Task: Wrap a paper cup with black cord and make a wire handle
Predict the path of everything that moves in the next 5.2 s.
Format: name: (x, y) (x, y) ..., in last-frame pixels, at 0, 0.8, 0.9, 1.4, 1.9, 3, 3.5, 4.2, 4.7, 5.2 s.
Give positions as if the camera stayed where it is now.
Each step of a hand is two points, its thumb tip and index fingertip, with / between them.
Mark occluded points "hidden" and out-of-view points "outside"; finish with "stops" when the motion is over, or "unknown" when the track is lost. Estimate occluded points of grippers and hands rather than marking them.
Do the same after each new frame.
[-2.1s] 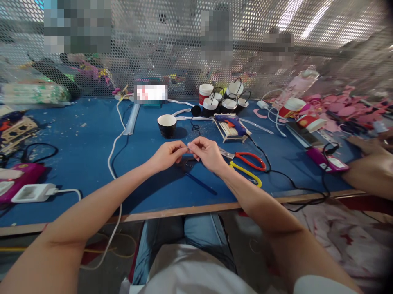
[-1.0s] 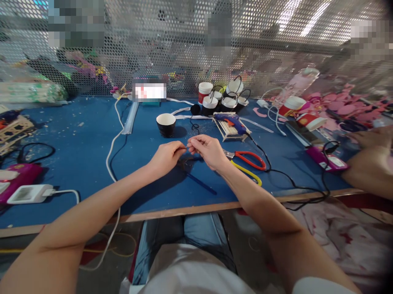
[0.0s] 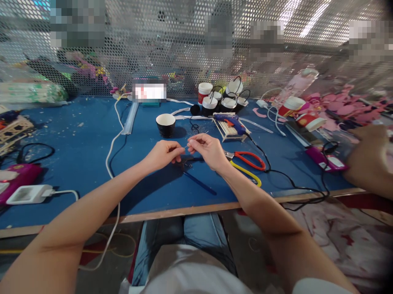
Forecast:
thin metal wire: (186, 147) (188, 149) (187, 149) (186, 151) (185, 152) (186, 151) (188, 150) (188, 148) (186, 146) (177, 143)
left hand: (186, 149)/(182, 157) (188, 151)/(187, 157) (188, 152)/(185, 157) (187, 156)/(184, 158) (187, 156)/(184, 159) (187, 155)/(184, 159) (190, 156)/(186, 159) (190, 154)/(187, 156) (188, 150)/(186, 152) (181, 138)/(176, 140)
right hand: (188, 142)/(189, 144) (187, 146)/(188, 148) (187, 145)/(188, 147) (188, 145)/(189, 146) (187, 146)/(188, 146) (186, 146)/(186, 145) (187, 145)/(187, 145) (196, 135)/(194, 139) (198, 133)/(195, 139) (180, 155)/(179, 157)

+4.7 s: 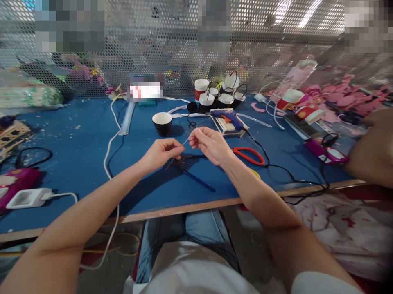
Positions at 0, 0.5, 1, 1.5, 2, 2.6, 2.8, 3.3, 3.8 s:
thin metal wire: (183, 145) (174, 142) (175, 141) (175, 142) (173, 142) (182, 147) (182, 146) (169, 134) (174, 140)
blue-handled pliers: (188, 170) (188, 170) (188, 170) (188, 170) (188, 170) (188, 170) (188, 170) (184, 168) (198, 132)
left hand: (185, 148)/(183, 151) (177, 136)/(173, 139) (178, 139)/(175, 137) (179, 139)/(173, 139) (178, 140)/(171, 140) (178, 144)/(179, 137) (180, 147)/(179, 148) (173, 134)/(175, 136) (184, 143)/(181, 144)
right hand: (194, 131)/(192, 137) (177, 153)/(176, 155) (179, 152)/(177, 155) (180, 150)/(177, 154) (179, 151)/(180, 154) (183, 149)/(183, 153) (186, 144)/(184, 148) (187, 177)/(189, 163) (200, 123)/(191, 127)

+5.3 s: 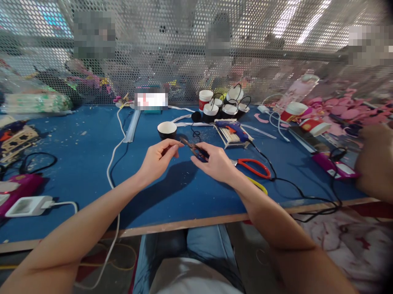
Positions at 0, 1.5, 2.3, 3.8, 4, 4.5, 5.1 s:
thin metal wire: (172, 148) (170, 147) (169, 149) (165, 168) (171, 149) (168, 161) (170, 151)
left hand: (178, 146)/(184, 146) (179, 144)/(177, 148) (179, 146)/(176, 150) (180, 153)/(176, 157) (179, 148)/(177, 148) (180, 150)/(179, 154) (178, 146)/(176, 151)
right hand: (193, 158)/(192, 151) (193, 160)/(191, 149) (194, 161)/(191, 150) (199, 164)/(189, 151) (195, 161)/(189, 153) (197, 162)/(188, 151) (192, 162)/(187, 154)

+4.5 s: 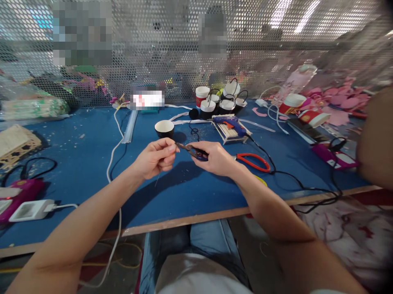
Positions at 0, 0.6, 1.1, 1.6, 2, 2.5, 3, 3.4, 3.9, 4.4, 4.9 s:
thin metal wire: (166, 159) (168, 149) (165, 168) (167, 143) (172, 150) (191, 150) (190, 151) (181, 164) (181, 164) (186, 166) (190, 161)
blue-handled pliers: (195, 153) (192, 154) (195, 154) (196, 145) (184, 167) (194, 180) stops
left hand: (177, 148)/(176, 152) (175, 145)/(173, 149) (178, 151)/(176, 155) (172, 138)/(174, 142) (175, 142)/(180, 147) (185, 150)/(193, 159) (189, 162)/(188, 163) (190, 158)/(186, 162) (188, 163)/(191, 162) (191, 163)/(191, 169) (191, 165)/(190, 172)
right hand: (195, 159)/(185, 148) (191, 160)/(185, 152) (196, 161)/(185, 149) (188, 154)/(193, 141) (177, 166)/(179, 152) (198, 138)/(201, 144) (202, 135)/(199, 139) (189, 151)/(189, 152) (194, 143)/(195, 144) (190, 149)/(191, 153) (199, 138)/(198, 143)

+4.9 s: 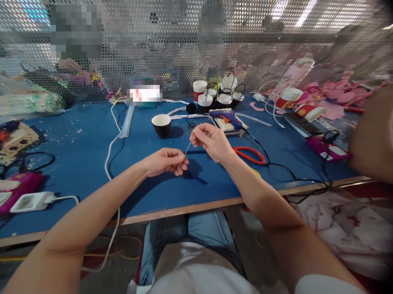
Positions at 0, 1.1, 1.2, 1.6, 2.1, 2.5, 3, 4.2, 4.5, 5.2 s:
thin metal wire: (185, 153) (195, 136) (195, 135) (189, 146) (186, 146) (185, 146) (186, 149) (185, 149) (183, 149) (185, 143)
left hand: (186, 157)/(186, 164) (187, 156)/(185, 163) (187, 156)/(183, 164) (187, 158)/(179, 167) (185, 155)/(185, 158) (186, 155)/(185, 156) (186, 153)/(185, 160) (185, 155)/(182, 158) (185, 153)/(181, 159) (183, 151)/(183, 153)
right hand: (194, 130)/(194, 136) (188, 136)/(191, 141) (188, 136)/(191, 141) (194, 129)/(194, 135) (192, 131)/(194, 135) (193, 130)/(195, 134) (189, 135)/(190, 138) (184, 141)/(186, 144) (185, 141)/(187, 145) (195, 129)/(196, 134)

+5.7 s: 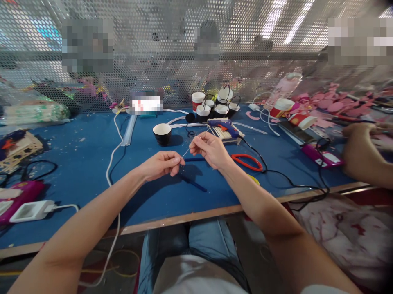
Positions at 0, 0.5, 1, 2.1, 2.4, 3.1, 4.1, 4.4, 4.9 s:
thin metal wire: (185, 153) (183, 159) (184, 141) (188, 139) (185, 145) (184, 146) stops
blue hot glue gun: (227, 127) (227, 127) hidden (221, 124) (228, 116) (225, 132) (220, 136) stops
left hand: (182, 158)/(183, 165) (186, 164)/(187, 162) (183, 147)/(184, 151) (188, 141)/(194, 141) (189, 143)/(191, 143) (189, 142)/(188, 144) stops
right hand: (196, 137)/(196, 142) (182, 154)/(184, 157) (218, 118)/(213, 127) (225, 131)/(228, 130) (229, 126)/(231, 119) (214, 139)/(213, 139) (211, 142)/(214, 146) stops

